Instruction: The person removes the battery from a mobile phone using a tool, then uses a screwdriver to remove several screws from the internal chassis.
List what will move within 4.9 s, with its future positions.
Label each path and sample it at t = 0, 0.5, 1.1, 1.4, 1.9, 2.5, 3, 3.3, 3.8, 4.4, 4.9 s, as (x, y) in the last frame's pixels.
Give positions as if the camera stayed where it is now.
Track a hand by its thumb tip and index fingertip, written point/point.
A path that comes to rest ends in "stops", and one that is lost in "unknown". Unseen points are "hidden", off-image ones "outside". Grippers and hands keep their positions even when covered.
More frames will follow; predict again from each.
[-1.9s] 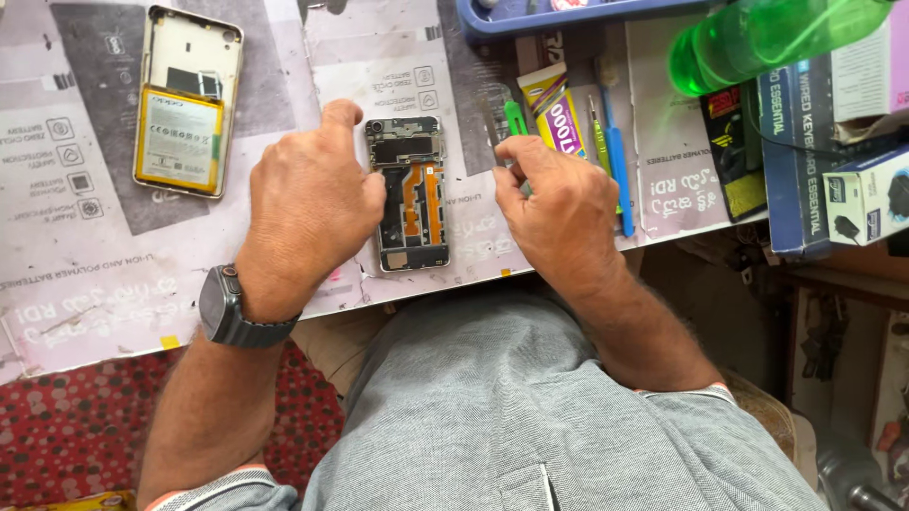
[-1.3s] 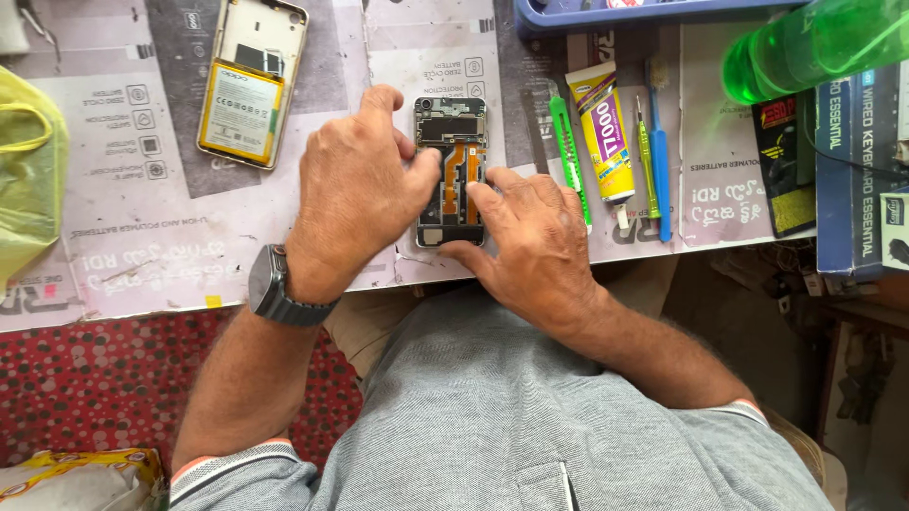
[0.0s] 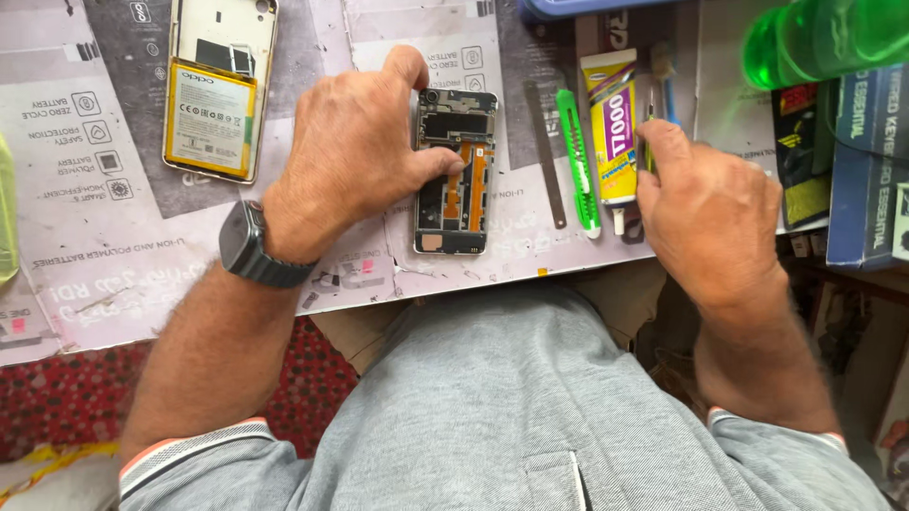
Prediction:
opened phone chassis with orange flex cables: (456, 172) (451, 180) (445, 192) (454, 189) stops
lime-green precision screwdriver: (650, 142) (588, 192) (535, 147) (543, 141) (545, 114) (551, 94) (544, 93) (539, 86) (535, 84) (483, 94) (488, 100)
left hand: (455, 162)/(415, 87) (430, 153)/(421, 105) (419, 179)/(423, 113) (441, 193)/(428, 104) (439, 186)/(433, 113) (429, 180)/(439, 110) (433, 183)/(435, 112) (434, 185)/(436, 114) (433, 188)/(436, 117) (431, 185)/(428, 122) (436, 187)/(434, 114)
right hand: (642, 175)/(650, 136) (610, 206)/(598, 181) (528, 151)/(544, 132) (539, 147)/(553, 135) (540, 142)/(610, 79) (555, 120)/(621, 78) (549, 123)/(625, 77) (545, 116)/(608, 77) (540, 115)/(601, 72) (519, 130)/(542, 102) (530, 126)/(564, 98)

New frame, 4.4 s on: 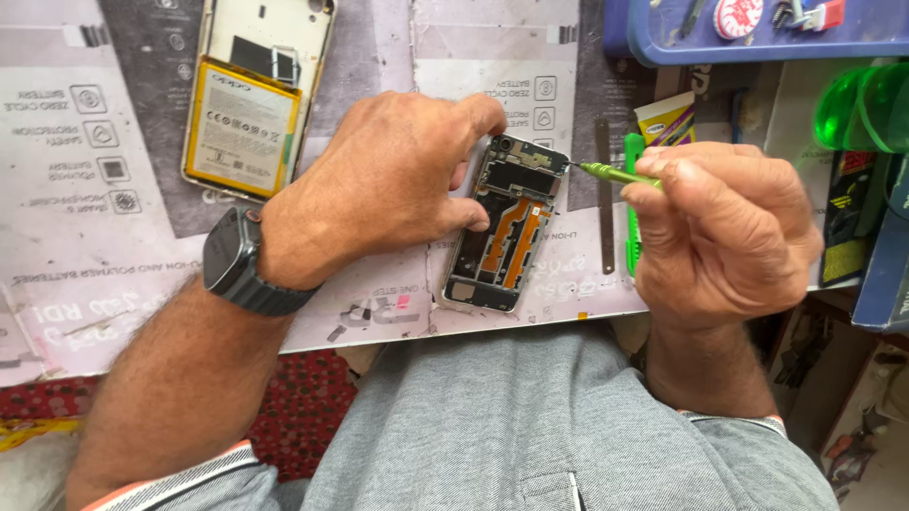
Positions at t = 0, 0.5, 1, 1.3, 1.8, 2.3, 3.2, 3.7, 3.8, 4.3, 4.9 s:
lime-green precision screwdriver: (629, 177) (634, 175) (630, 181) (631, 181) (628, 183) (629, 181) (631, 170) (632, 161) (646, 146) (650, 174) (654, 148)
left hand: (483, 215)/(490, 136) (488, 215)/(499, 127) (487, 216)/(498, 129) (489, 216)/(499, 127) (486, 217)/(499, 126) (488, 215)/(498, 126) (482, 215)/(502, 125) (477, 207)/(502, 111) (481, 201)/(508, 102) (487, 205)/(512, 110) (483, 197)/(507, 106)
right hand: (630, 192)/(678, 172) (645, 190)/(704, 168) (622, 204)/(687, 182) (624, 197)/(689, 183) (626, 197)/(685, 183) (621, 204)/(684, 178) (633, 186)/(688, 165) (609, 178)/(661, 151) (626, 160)/(673, 136) (631, 177)/(680, 157) (641, 150)/(679, 133)

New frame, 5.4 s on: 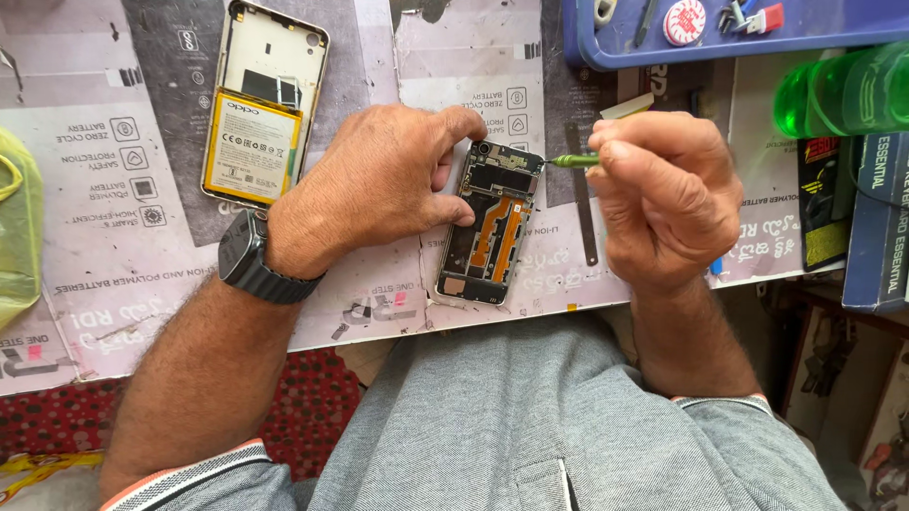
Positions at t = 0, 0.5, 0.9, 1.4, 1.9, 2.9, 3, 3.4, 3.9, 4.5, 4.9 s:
lime-green precision screwdriver: (589, 160) (589, 161) (584, 165) (571, 161) (577, 159) (576, 161) (576, 162) (576, 160) (585, 164) (578, 158) (583, 143)
yellow-edged phone battery: (253, 148) (253, 148) (253, 148) (253, 148) (245, 141) (276, 171) (267, 146) (285, 51) (294, 28) stops
white phone back cover: (264, 109) (264, 109) (264, 109) (264, 109) (260, 86) (294, 116) stops
left hand: (467, 215)/(481, 133) (466, 215)/(480, 134) (468, 212)/(473, 130) (449, 207)/(432, 112) (308, 175)/(198, 90) (271, 154)/(262, 123) (257, 120)/(249, 104) outside outside (491, 168)/(495, 142) (496, 169)/(501, 136)
right hand: (593, 160)/(616, 139) (584, 169)/(611, 141) (580, 166)/(615, 136) (566, 163)/(602, 141) (564, 156)/(599, 135) (560, 158)/(595, 137) (560, 158)/(594, 138) (558, 159)/(595, 138) (560, 162)/(596, 138) (564, 167)/(592, 135) (588, 142)/(614, 112)

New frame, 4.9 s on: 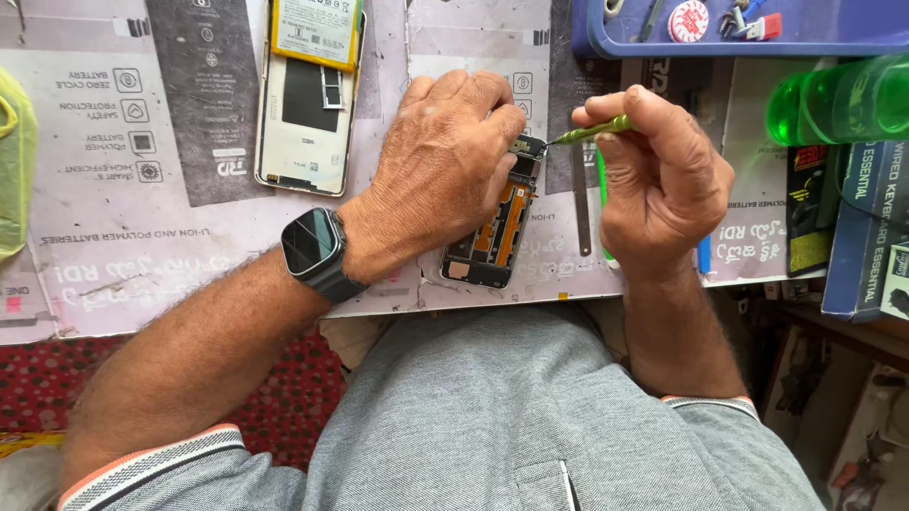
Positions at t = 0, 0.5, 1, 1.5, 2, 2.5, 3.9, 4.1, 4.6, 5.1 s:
lime-green precision screwdriver: (596, 131) (610, 142) (622, 142) (608, 144) (604, 138) (607, 136) (580, 145) (583, 143) (570, 152) (564, 151)
left hand: (507, 158)/(514, 126) (518, 159)/(520, 130) (484, 137)/(472, 151) (277, 139)/(279, 137) (367, 188)/(365, 146) (475, 237)/(483, 193) (471, 246)/(467, 213) (471, 250)/(467, 215) stops
right hand: (600, 132)/(629, 100) (613, 151)/(669, 112) (629, 151)/(691, 111) (611, 151)/(668, 116) (602, 143)/(662, 108) (595, 142)/(653, 110) (567, 147)/(599, 125) (576, 134)/(602, 117) (571, 149)/(595, 129) (562, 149)/(585, 128)

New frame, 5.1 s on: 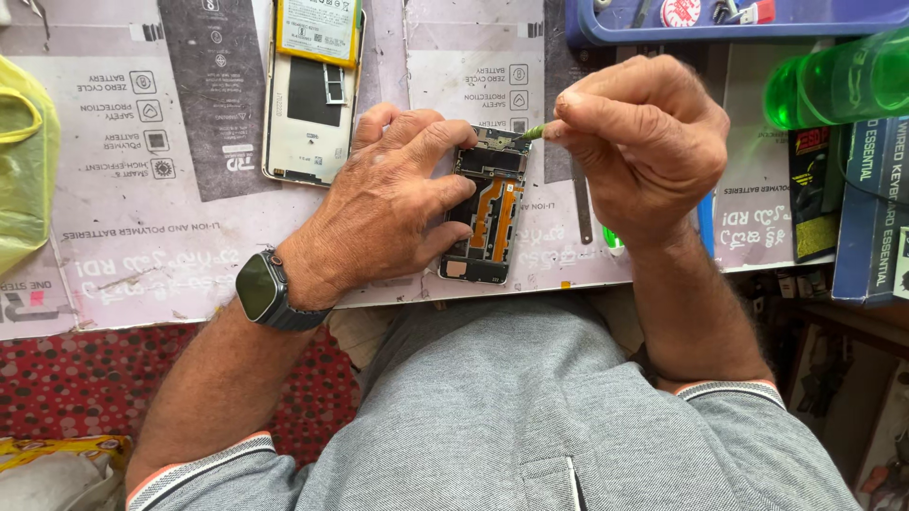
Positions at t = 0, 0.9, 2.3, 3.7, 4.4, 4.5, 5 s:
lime-green precision screwdriver: (550, 131) (559, 130) (563, 113) (563, 123) stops
left hand: (462, 238)/(463, 200) (466, 237)/(461, 197) (453, 233)/(463, 144) (457, 245)/(437, 212) (456, 237)/(439, 205) (457, 236)/(438, 206) (456, 240)/(433, 216)
right hand: (548, 129)/(569, 107) (540, 143)/(571, 114) (549, 130)/(579, 98) (556, 132)/(587, 110) stops

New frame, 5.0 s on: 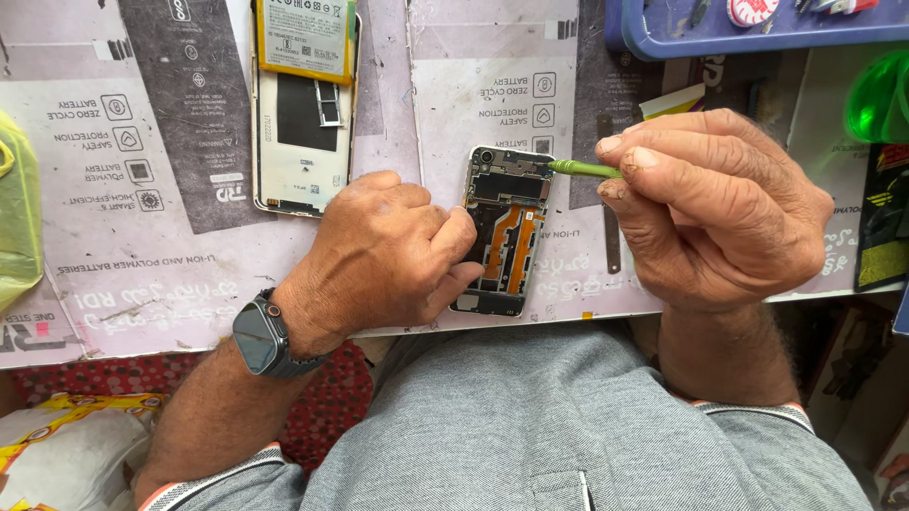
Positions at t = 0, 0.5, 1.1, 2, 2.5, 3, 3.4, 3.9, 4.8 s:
lime-green precision screwdriver: (604, 172) (603, 174) (589, 183) (585, 179) (588, 176) (589, 169) stops
right hand: (593, 182)/(632, 160) (588, 192)/(629, 165) (582, 198)/(607, 181) (576, 201)/(597, 176) (565, 202)/(592, 177) (573, 198)/(598, 165) (571, 187)/(595, 161) (571, 177)/(597, 157) (579, 178)/(599, 155)

